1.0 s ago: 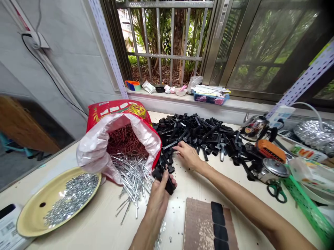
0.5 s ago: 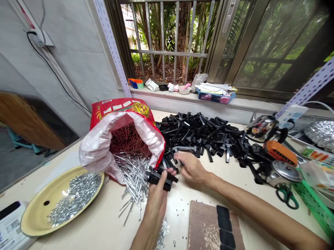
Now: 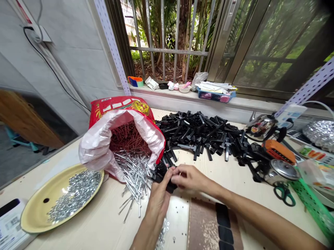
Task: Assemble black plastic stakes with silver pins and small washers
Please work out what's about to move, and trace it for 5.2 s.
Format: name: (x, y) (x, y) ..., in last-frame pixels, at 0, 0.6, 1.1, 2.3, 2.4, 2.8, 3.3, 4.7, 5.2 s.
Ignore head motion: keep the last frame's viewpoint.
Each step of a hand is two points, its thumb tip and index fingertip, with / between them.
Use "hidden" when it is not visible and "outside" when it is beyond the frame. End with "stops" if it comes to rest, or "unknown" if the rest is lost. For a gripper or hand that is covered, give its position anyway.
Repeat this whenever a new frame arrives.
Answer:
bunch of black plastic stakes: (164, 176) (166, 177) (108, 213) (91, 247) (105, 234) (123, 219) (117, 224) (112, 222) (126, 214)
left hand: (172, 169)/(168, 165) (177, 173)/(173, 166) (138, 205)/(133, 199) (125, 245)/(124, 228) (128, 240)/(125, 222) (138, 231)/(134, 217) (138, 239)/(137, 224) (137, 231)/(134, 218) (143, 231)/(136, 225)
right hand: (175, 170)/(174, 171) (182, 176)/(180, 176) (176, 183)/(174, 186) (146, 192)/(150, 188) (156, 190)/(161, 193) (157, 180)/(154, 179) (142, 192)/(144, 183) (144, 188)/(144, 179) (152, 179)/(148, 175)

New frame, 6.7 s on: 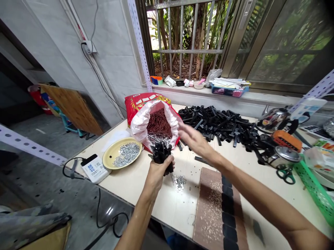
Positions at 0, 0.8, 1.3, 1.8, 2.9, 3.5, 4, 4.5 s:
bunch of black plastic stakes: (162, 154) (173, 134) (165, 139) (206, 150) (224, 159) (225, 155) stops
black plastic stake with silver pin: hidden hidden hidden hidden hidden (217, 168) (216, 172) (227, 174)
left hand: (174, 156)/(172, 156) (175, 135)/(176, 133) (175, 137)/(171, 135) (206, 156)/(209, 153) (222, 179)/(234, 163) (184, 169)/(184, 173) (192, 166)/(192, 166) (197, 169)/(196, 168)
right hand: (173, 138)/(167, 130) (172, 141)/(174, 134) (176, 157)/(174, 138) (216, 143)/(213, 142) unknown

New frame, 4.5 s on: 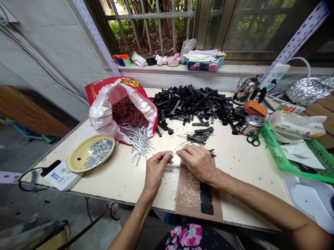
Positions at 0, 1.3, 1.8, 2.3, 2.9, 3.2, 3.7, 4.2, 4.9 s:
black plastic stake with silver pin: (197, 153) (237, 154) (232, 173) (263, 169) stops
black plastic stake with silver pin: hidden hidden hidden hidden (194, 130) (204, 152) (215, 170) (223, 172) (224, 169)
left hand: (170, 154)/(171, 153) (192, 161)/(191, 159) (194, 160)/(192, 159) (177, 155)/(178, 155) (170, 165)/(172, 164) (171, 165)/(173, 167) (173, 158)/(174, 160) (179, 158)/(178, 158) (183, 161)/(182, 159)
right hand: (182, 155)/(180, 155) (215, 166)/(213, 169) (213, 178)/(211, 175) (211, 146)/(211, 146) (186, 133)/(183, 133) (191, 154)/(187, 152) (189, 165)/(182, 160) (191, 164)/(183, 159) (193, 163)/(192, 164)

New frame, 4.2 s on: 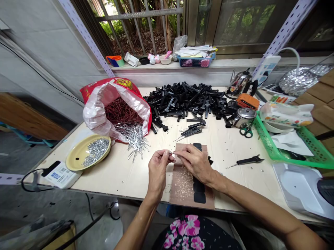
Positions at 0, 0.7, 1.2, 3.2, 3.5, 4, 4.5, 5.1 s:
black plastic stake with silver pin: (195, 158) (198, 159) (197, 159) (234, 158) (232, 153) stops
black plastic stake with silver pin: hidden hidden hidden hidden (191, 128) (196, 130) (191, 147) (185, 153)
right hand: (181, 157)/(174, 153) (183, 157)/(183, 158) (183, 157)/(181, 157) (210, 150)/(211, 151) (185, 128)/(185, 130) (186, 130)/(181, 129) (179, 149)/(174, 146) (173, 154)/(168, 151)

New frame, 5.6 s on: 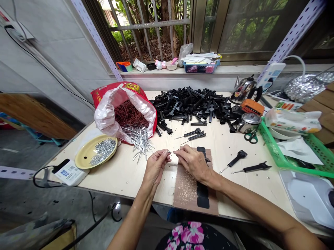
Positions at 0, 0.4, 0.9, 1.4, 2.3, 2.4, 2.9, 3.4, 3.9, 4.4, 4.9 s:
black plastic stake with silver pin: (192, 156) (197, 158) (198, 159) (202, 156) (203, 157) (204, 159) (206, 160) (208, 162) (212, 165) (220, 155) (224, 153)
left hand: (169, 152)/(167, 152) (173, 154)/(172, 152) (175, 154)/(175, 153) (179, 152)/(178, 152) (182, 153)/(181, 156) (182, 153)/(181, 156) (187, 156)/(184, 162) (191, 156)/(189, 162) (196, 159)/(192, 166) (188, 152)/(189, 152) (187, 153)/(186, 148)
right hand: (179, 156)/(174, 153) (182, 156)/(179, 155) (183, 156)/(183, 157) (187, 155)/(184, 155) (189, 155)/(190, 156) (189, 156)/(190, 157) (192, 158)/(191, 159) (196, 160)/(194, 161) (199, 163)/(199, 164) (209, 160)/(208, 163) (209, 157)/(208, 161)

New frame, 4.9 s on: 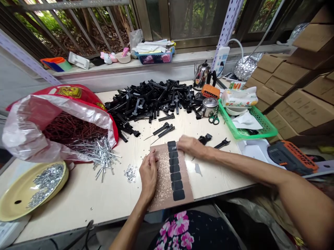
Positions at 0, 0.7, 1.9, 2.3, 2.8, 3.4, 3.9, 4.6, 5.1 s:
black plastic stake with silver pin: (193, 144) (207, 146) (212, 140) (212, 140) (212, 140) (212, 140) (212, 140) (212, 140) hidden
black plastic stake with silver pin: (166, 131) (166, 131) (152, 161) (152, 166) (159, 165) (164, 166) (190, 163) (189, 160) (202, 145)
left hand: (154, 157)/(155, 150) (151, 157)/(154, 153) (121, 176)/(125, 175) (120, 175)/(125, 170) (129, 171)/(133, 168) (138, 170)/(141, 165) (151, 163)/(153, 155) (151, 161)/(152, 155) (146, 165)/(148, 159)
right hand: (178, 153)/(179, 156) (189, 150)/(192, 150) (135, 166)/(129, 165) (132, 172)/(131, 171) (140, 169)/(140, 169) (148, 168)/(147, 168) (177, 164)/(178, 167) (176, 170)/(177, 172) (169, 138)/(169, 138)

